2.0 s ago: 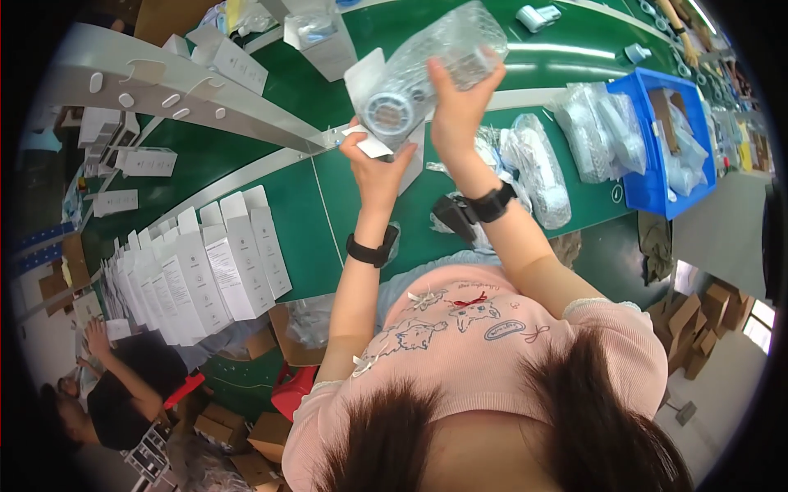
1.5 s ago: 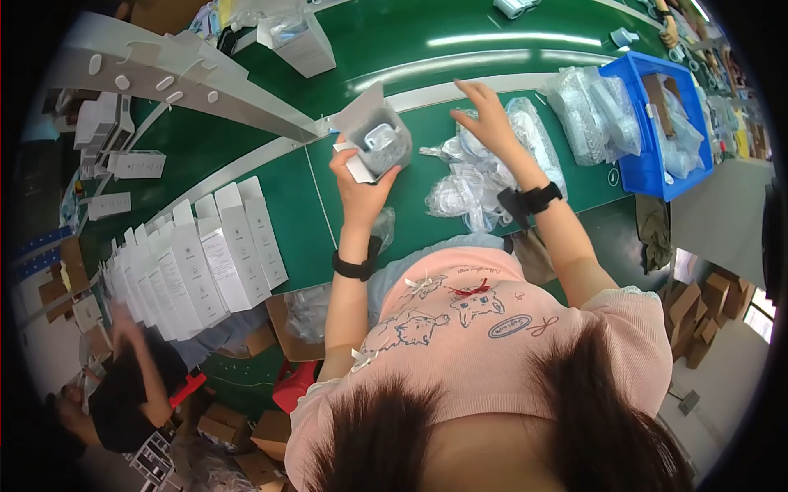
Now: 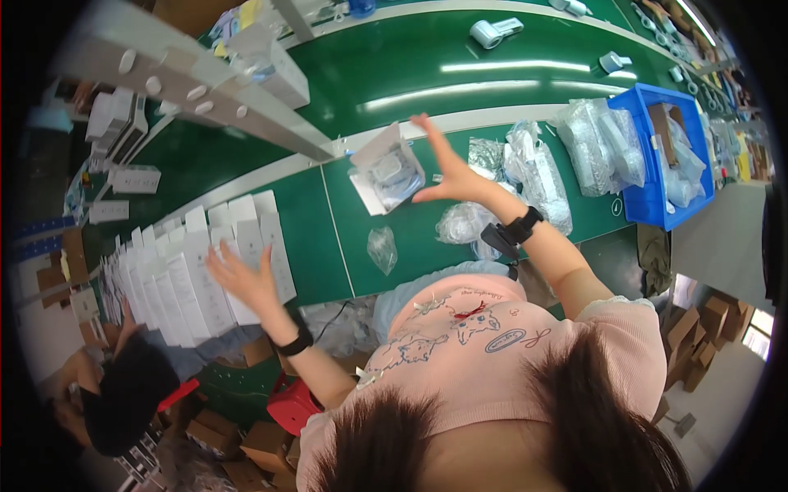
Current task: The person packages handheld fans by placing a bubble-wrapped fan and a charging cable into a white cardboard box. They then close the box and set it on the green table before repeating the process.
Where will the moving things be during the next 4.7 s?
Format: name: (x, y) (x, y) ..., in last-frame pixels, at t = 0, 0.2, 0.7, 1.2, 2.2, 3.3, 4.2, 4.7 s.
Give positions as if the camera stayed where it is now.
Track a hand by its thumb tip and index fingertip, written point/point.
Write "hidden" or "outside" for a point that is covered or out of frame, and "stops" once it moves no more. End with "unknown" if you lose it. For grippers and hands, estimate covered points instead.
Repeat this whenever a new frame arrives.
white cardboard box: (387, 170) (373, 162) (416, 32) (132, 176) stops
white cardboard box: (250, 252) (238, 269) (356, 245) (354, 233) (376, 159) (381, 165) (398, 48) (387, 40)
white cardboard box: hidden hidden hidden hidden (286, 258) (286, 258) (344, 234) (355, 221)
bubble-wrapped fan: (392, 172) (379, 165) (417, 26) (391, 36) hidden hidden hidden hidden
bubble-wrapped fan: hidden hidden (552, 41) (531, 45) (374, 103) (383, 164) (400, 41) (403, 24)
bubble-wrapped fan: hidden hidden hidden hidden hidden hidden (585, 137) (580, 121)
bagged charging cable: hidden hidden hidden hidden hidden (382, 139) (401, 43) hidden
left hand: (264, 250)/(226, 239) (265, 275)/(226, 253) (364, 249)/(321, 224) (358, 239)/(323, 207) (405, 166)/(355, 157) (369, 179)/(356, 176) (348, 256)/(311, 220) (348, 221)/(312, 198)
right hand: (412, 196)/(412, 127) (402, 190)/(386, 119) (418, 55)/(435, 16) (536, 45)/(540, 32) (381, 111)/(404, 71) (415, 154)/(407, 137) (400, 80)/(416, 23) (561, 145)/(574, 132)

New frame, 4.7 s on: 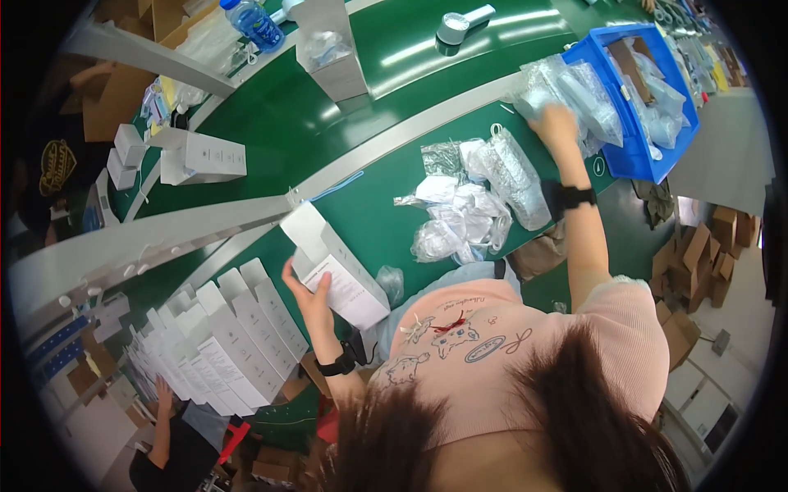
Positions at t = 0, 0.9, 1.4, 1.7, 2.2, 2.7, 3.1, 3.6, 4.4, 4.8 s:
white cardboard box: (337, 268) (347, 230) (352, 251) (338, 256) (340, 280) (333, 300) (330, 224) (238, 145) stops
white cardboard box: hidden hidden hidden hidden (242, 368) (242, 368) (239, 351) (338, 268) (295, 257) (359, 204)
bubble-wrapped fan: (544, 98) (367, 367) (346, 339) (334, 286) (339, 327) (320, 362) (309, 274) (249, 82) (249, 82) hidden
bubble-wrapped fan: hidden hidden hidden (283, 174) (283, 174) (283, 174) (283, 174) (283, 174) (295, 152) (358, 185)
bagged charging cable: hidden hidden hidden (427, 183) (409, 172) (353, 244) hidden hidden hidden hidden
left hand: (331, 270)/(292, 254) (377, 217)/(322, 218) (383, 245)/(336, 247) (376, 257)/(323, 253) (338, 257)/(335, 258) (304, 274)/(280, 276) (266, 348)/(215, 343) (352, 277)/(303, 258) (327, 272)/(282, 254) (382, 210)/(331, 205)
right hand: (530, 122)/(542, 104) (377, 205)/(367, 169) (333, 209)/(323, 183) (439, 178)/(433, 159) (418, 195)/(416, 165) (383, 264)/(364, 249) (376, 215)/(360, 139) (390, 37)/outside (316, 124)/(316, 87) (388, 114)/(423, 68)

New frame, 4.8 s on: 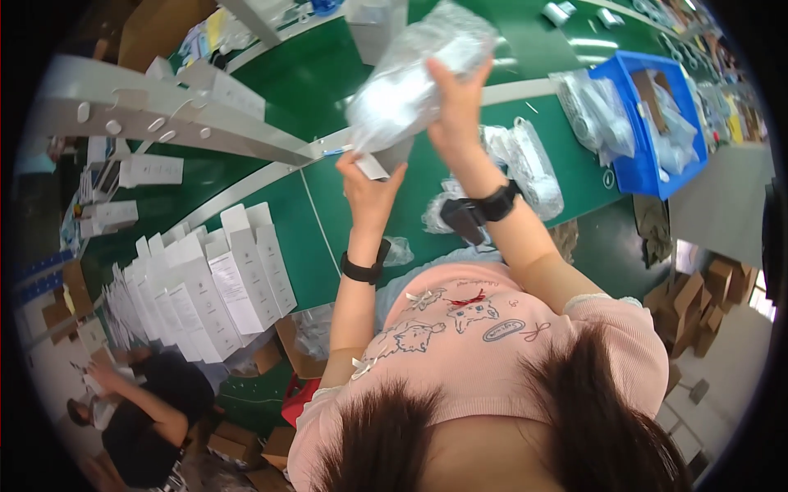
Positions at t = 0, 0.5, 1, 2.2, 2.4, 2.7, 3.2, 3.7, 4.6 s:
white cardboard box: (384, 150) (357, 165) (367, 182) (359, 185) (360, 125) (398, 18) (266, 111) stops
white cardboard box: hidden hidden hidden (238, 264) (250, 272) (353, 239) (345, 217) (385, 148) (378, 174)
bubble-wrapped fan: (416, 76) (362, 162) (378, 183) (366, 185) (358, 131) (393, 16) (384, 28) hidden hidden
bubble-wrapped fan: (536, 166) (536, 166) (536, 166) (536, 166) (536, 166) (534, 167) (530, 168) (544, 162) (384, 152)
bagged charging cable: hidden hidden (499, 151) (375, 197) (363, 145) hidden hidden hidden hidden
left hand: (402, 167)/(355, 150) (383, 183)/(330, 186) (394, 201)/(346, 187) (252, 274)/(207, 264) (280, 271)/(231, 253) (359, 250)/(312, 223) (347, 219)/(308, 187) (402, 173)/(375, 142) (409, 190)/(357, 179)
right hand: (432, 64)/(465, 41) (402, 169)/(397, 141) (486, 143)/(493, 129) (388, 210)/(368, 144) (382, 159)/(378, 85) (396, 39)/outside (523, 165)/(531, 133) (546, 145)/(542, 98) (383, 164)/(378, 118)

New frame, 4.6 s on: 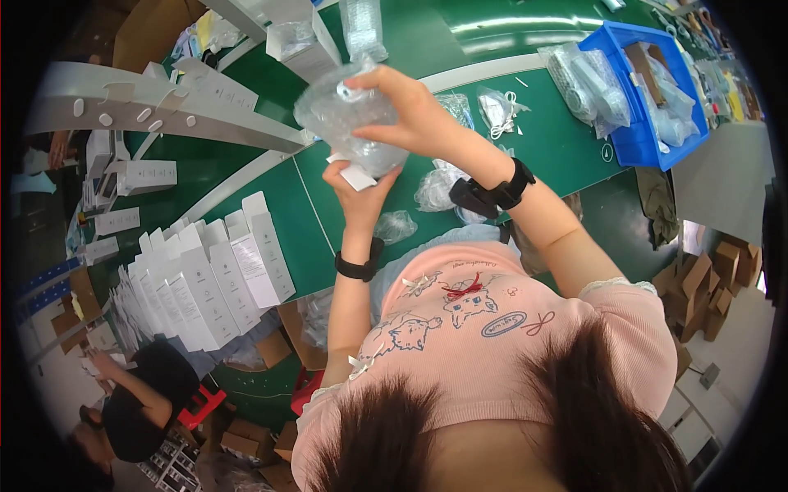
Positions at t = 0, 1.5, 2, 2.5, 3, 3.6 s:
white cardboard box: (363, 154) (392, 144) stops
bubble-wrapped fan: (351, 121) (399, 150) (392, 147) hidden hidden hidden
bagged charging cable: hidden (495, 121) (446, 127) (397, 153) (392, 147) hidden
left hand: (395, 168)/(342, 160) (402, 176)/(381, 158) (373, 148)/(361, 150) (374, 147)/(364, 146) stops
right hand: (361, 140)/(352, 94) (489, 110)/(481, 95) (453, 99)/(453, 95) (408, 157)/(402, 152) (410, 173)/(403, 162) (402, 167)/(399, 161)

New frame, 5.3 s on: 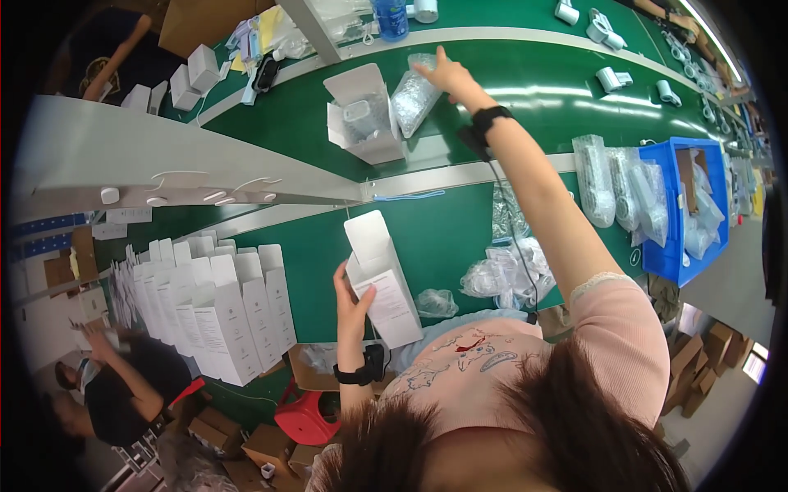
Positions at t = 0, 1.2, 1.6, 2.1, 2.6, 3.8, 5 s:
white cardboard box: (383, 280) (434, 250) (439, 257) (458, 267) (437, 275) (423, 287) (495, 150)
white cardboard box: hidden hidden hidden hidden hidden (231, 346) (397, 292)
bubble-wrapped fan: (416, 95) (469, 183) (467, 191) (463, 195) (428, 243) (421, 242) (511, 51)
bagged charging cable: hidden hidden hidden hidden (485, 270) (429, 262) hidden
left hand: (376, 288)/(354, 262) (451, 236)/(400, 232) (460, 236)/(408, 232) (476, 241)/(430, 234) (440, 272)/(398, 256) (366, 262)/(346, 252) (379, 288)/(359, 265)
right hand: (422, 81)/(437, 46) (501, 169)/(542, 146) (493, 178)/(526, 150) (450, 214)/(464, 185) (488, 264)/(486, 248) (447, 286)/(430, 277) (516, 64)/(554, 41)

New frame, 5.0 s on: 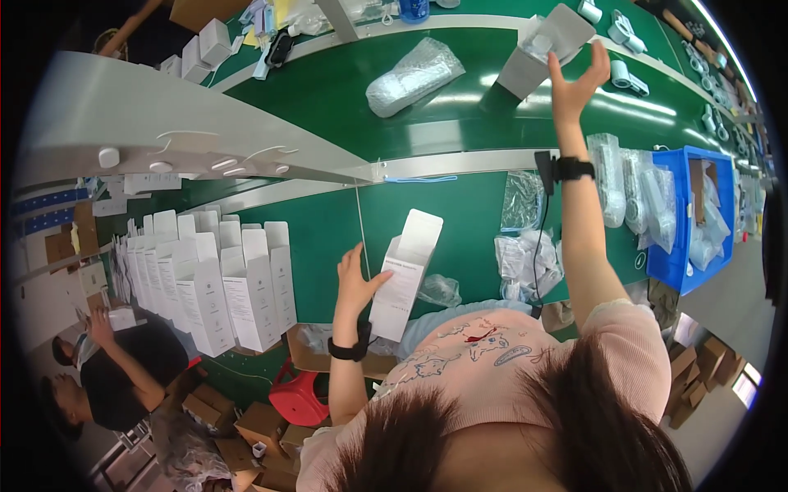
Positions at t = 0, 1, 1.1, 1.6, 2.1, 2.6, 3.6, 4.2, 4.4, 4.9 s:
white cardboard box: (404, 276) (453, 206) (463, 220) (441, 229) (436, 246) (439, 237) (506, 97) (440, 30) (420, 34) (420, 34)
white cardboard box: hidden hidden hidden hidden hidden (263, 320) (327, 278) (389, 265) (389, 269) (428, 213)
bubble-wrapped fan: (414, 77) (570, 187) (554, 212) (462, 237) (445, 259) (474, 201) (522, 90) (445, 22) (422, 26) (422, 26)
bubble-wrapped fan: hidden hidden hidden hidden hidden hidden (553, 94) (553, 94) (553, 94) (465, 101)
bagged charging cable: hidden hidden hidden hidden (512, 253) (445, 256) hidden hidden hidden hidden
left hand: (385, 271)/(366, 245) (446, 240)/(427, 192) (462, 234)/(441, 191) (460, 247)/(419, 224) (446, 275)/(409, 247) (418, 243)/(406, 240) (332, 275)/(315, 248) (371, 256)/(339, 225) (376, 261)/(361, 237) (424, 244)/(387, 188)
right hand: (543, 56)/(584, 38) (613, 186)/(615, 147) (611, 205)/(615, 167) (483, 233)/(460, 225) (508, 247)/(509, 229) (490, 263)/(492, 263) (491, 120)/(515, 68) (432, 47)/(470, 4) (455, 63)/(479, 26) (465, 72)/(489, 50)

